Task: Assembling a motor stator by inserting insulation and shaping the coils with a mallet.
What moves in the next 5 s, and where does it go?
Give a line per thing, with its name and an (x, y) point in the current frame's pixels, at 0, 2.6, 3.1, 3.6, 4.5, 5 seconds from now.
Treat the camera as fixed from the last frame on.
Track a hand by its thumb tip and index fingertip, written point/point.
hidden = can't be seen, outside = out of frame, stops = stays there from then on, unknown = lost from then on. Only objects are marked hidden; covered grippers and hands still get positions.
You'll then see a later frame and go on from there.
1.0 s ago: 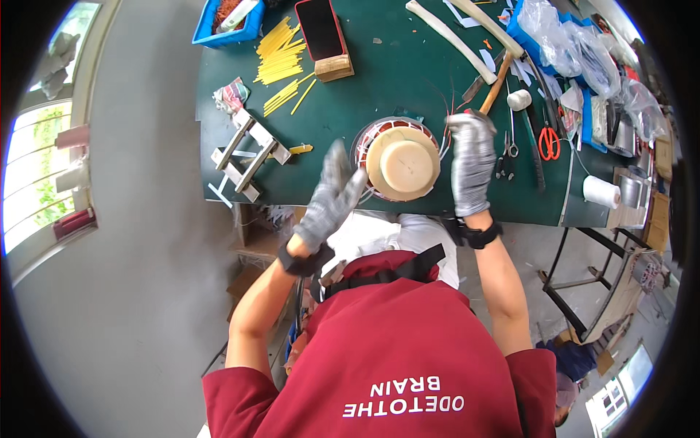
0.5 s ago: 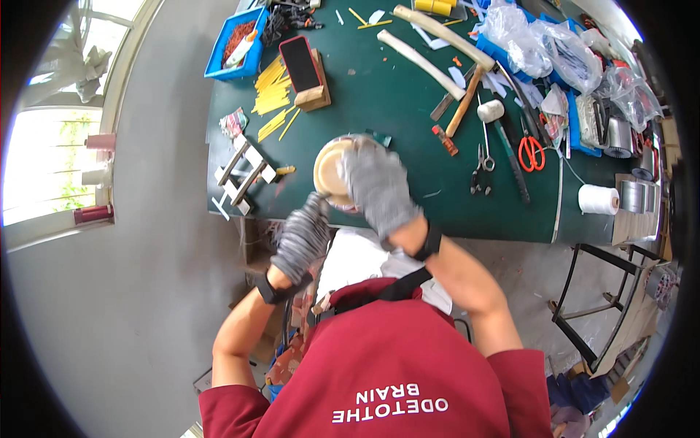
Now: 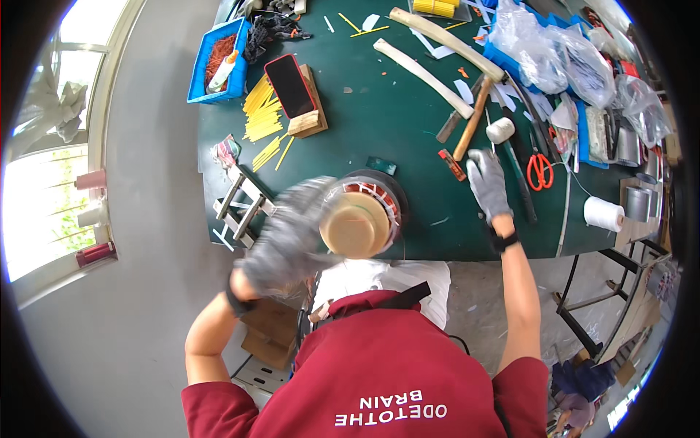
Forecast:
motor stator with copper coils: (374, 197) (381, 202) (381, 211) (380, 217) (383, 216) (378, 221)
white plastic shaping stick: (424, 76) (449, 189) (432, 184) (387, 190) (441, 182) (390, 193)
left hand: (339, 251)/(340, 189) (362, 233)/(364, 210) (355, 240)/(335, 207) (358, 246)/(370, 222) (358, 238)/(368, 217) (363, 240)/(369, 221)
right hand: (472, 163)/(473, 153) (427, 239)/(425, 231) (415, 235)/(414, 232) (420, 224)/(417, 223) (423, 225)/(421, 232) (412, 243)/(413, 234)

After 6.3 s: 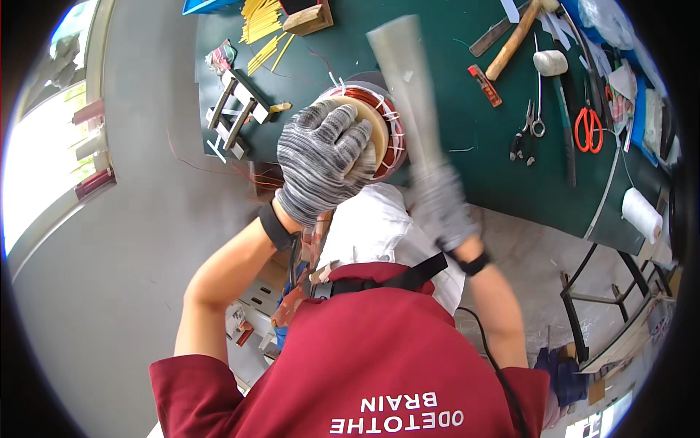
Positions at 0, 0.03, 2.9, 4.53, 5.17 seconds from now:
white plastic shaping stick: (416, 115) (418, 118) (224, 125) outside (219, 86)
white-headed mallet with green handle: (559, 88) (559, 88) (368, 25) (413, 47) (411, 42)
left hand: (359, 146)/(366, 124) (362, 145)/(366, 123) (250, 74)/(252, 99) outside/(223, 16) (255, 18)/(267, 94)
right hand: (415, 162)/(410, 169) (417, 162)/(414, 169) (425, 58)/(431, 57) (422, 93)/(425, 93) (502, 24)/(496, 21)

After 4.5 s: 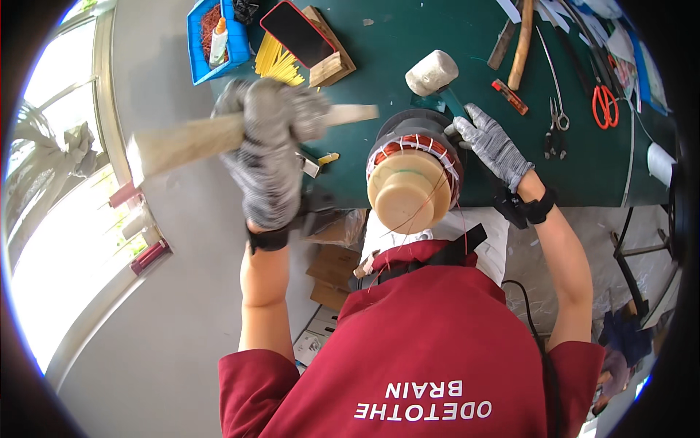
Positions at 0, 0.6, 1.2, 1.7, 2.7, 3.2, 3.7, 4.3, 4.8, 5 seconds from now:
motor stator with copper coils: (416, 147) (416, 147) (416, 147) (416, 147) (416, 147) (416, 147) (427, 154) (433, 151) (427, 148) (424, 148)
round beige forming plug: (409, 193) (409, 193) (409, 193) (409, 193) (409, 193) (415, 195) (407, 184) (409, 181) (402, 185) (396, 185)
white plastic shaping stick: (246, 129) (320, 213) (337, 202) (375, 188) (477, 78) stops
white-headed mallet with green handle: (442, 85) (442, 90) (443, 95) (527, 97) (573, 107) stops
black-handled needle-nose pliers: (553, 130) (553, 130) (553, 130) (553, 130) (553, 130) (559, 119) (495, 198) (464, 216) stops
left hand: (262, 89)/(279, 118) (352, 154)/(363, 200) (354, 186)/(361, 202) (414, 111)/(403, 167) (362, 86)/(349, 62) (433, 214)/(434, 188) (443, 201)/(423, 177) (447, 204)/(425, 165) (443, 204)/(429, 174) (433, 204)/(425, 176)
right hand: (457, 122)/(457, 117) (512, 40)/(505, 37) (489, 126)/(482, 113) (509, 157)/(510, 148) (573, 125)/(580, 114) (558, 132)/(566, 131) (508, 209)/(492, 205) (470, 237)/(461, 244) (464, 237)/(467, 243) (459, 230)/(463, 234)

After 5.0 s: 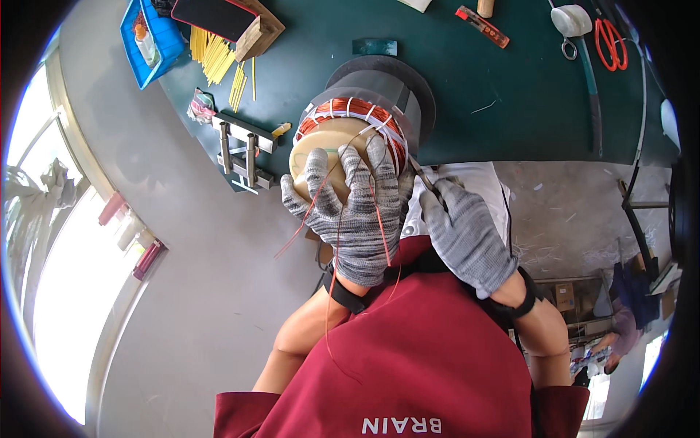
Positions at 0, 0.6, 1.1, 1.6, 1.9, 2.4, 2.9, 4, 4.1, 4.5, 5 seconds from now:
motor stator with copper coils: (370, 105) (369, 119) (343, 148) (343, 148) (368, 130) (390, 122) (369, 127) (362, 121) (362, 123) (362, 121) (360, 114)
round beige forming plug: (337, 158) (342, 165) (306, 24) (306, 27) (310, 35) stops
black-handled needle-nose pliers: (427, 182) (520, 109) (542, 72) (537, 75) stops
left hand: (392, 171)/(367, 144) (359, 200)/(332, 151) (314, 46)/(280, 0) (316, 73)/(292, 45) (395, 192)/(398, 168) (411, 155)/(410, 139) (355, 161)/(359, 148) (323, 137)/(303, 102) (327, 139)/(304, 103) (348, 168)/(307, 163) (408, 156)/(382, 132)
right hand: (425, 202)/(433, 205) (517, 123)/(518, 129) (546, 88)/(551, 82) (453, 28)/(436, 10) (482, 99)/(481, 88) (470, 150)/(479, 130) (460, 150)/(475, 112) (597, 125)/(592, 120) (593, 127)/(588, 124) (609, 61)/(604, 58) (582, 24)/(579, 18)

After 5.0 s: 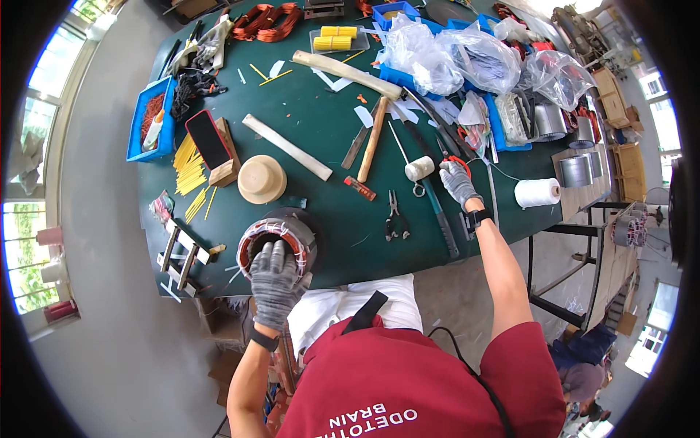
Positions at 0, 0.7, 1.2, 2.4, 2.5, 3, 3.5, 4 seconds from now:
dark metal tong-shaped wire scraper: hidden hidden (408, 207) (366, 321) (359, 320) (356, 328) (346, 327) (347, 329)
left hand: (305, 275)/(289, 257) (310, 277)/(294, 267) (313, 270)/(294, 268) (310, 273)/(328, 267) (313, 274)/(333, 270) (317, 287)/(331, 282) (319, 294)/(334, 289) (318, 293)/(335, 290)
right hand: (439, 170)/(439, 167) (530, 135)/(535, 132) (417, 220)/(418, 213) (354, 309)/(357, 296) (347, 309)/(353, 300) (344, 310)/(350, 307) (339, 305)/(346, 309) (330, 307)/(340, 307)

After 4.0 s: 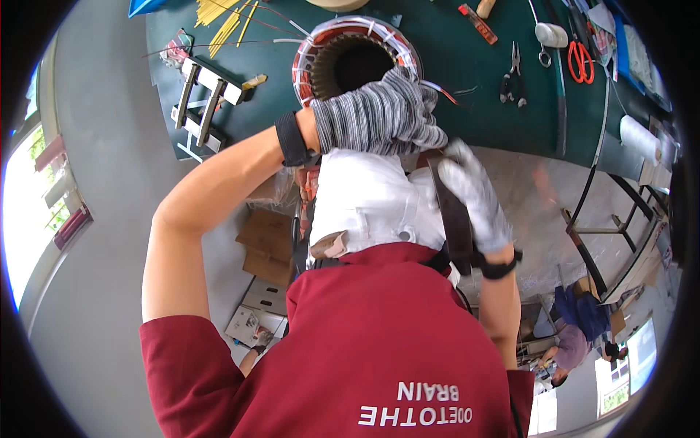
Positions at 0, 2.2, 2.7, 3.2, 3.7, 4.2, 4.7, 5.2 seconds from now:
dark metal tong-shaped wire scraper: (453, 210) (456, 201) (445, 192) (449, 192) (462, 182) (485, 196) (499, 175) (459, 181)
left hand: (416, 146)/(442, 146) (416, 145)/(440, 141) (415, 140)/(437, 135) (410, 137)/(432, 130) (412, 138)/(434, 131) (352, 202)/(375, 195) (423, 125)/(450, 109) (424, 118)/(444, 113)
right hand: (437, 172)/(445, 173) (446, 179)/(452, 165) (464, 161)/(437, 172) (458, 163)/(436, 172) (447, 173)/(463, 159) (472, 210)/(484, 156) (508, 150)/(496, 138) (441, 146)/(453, 139)

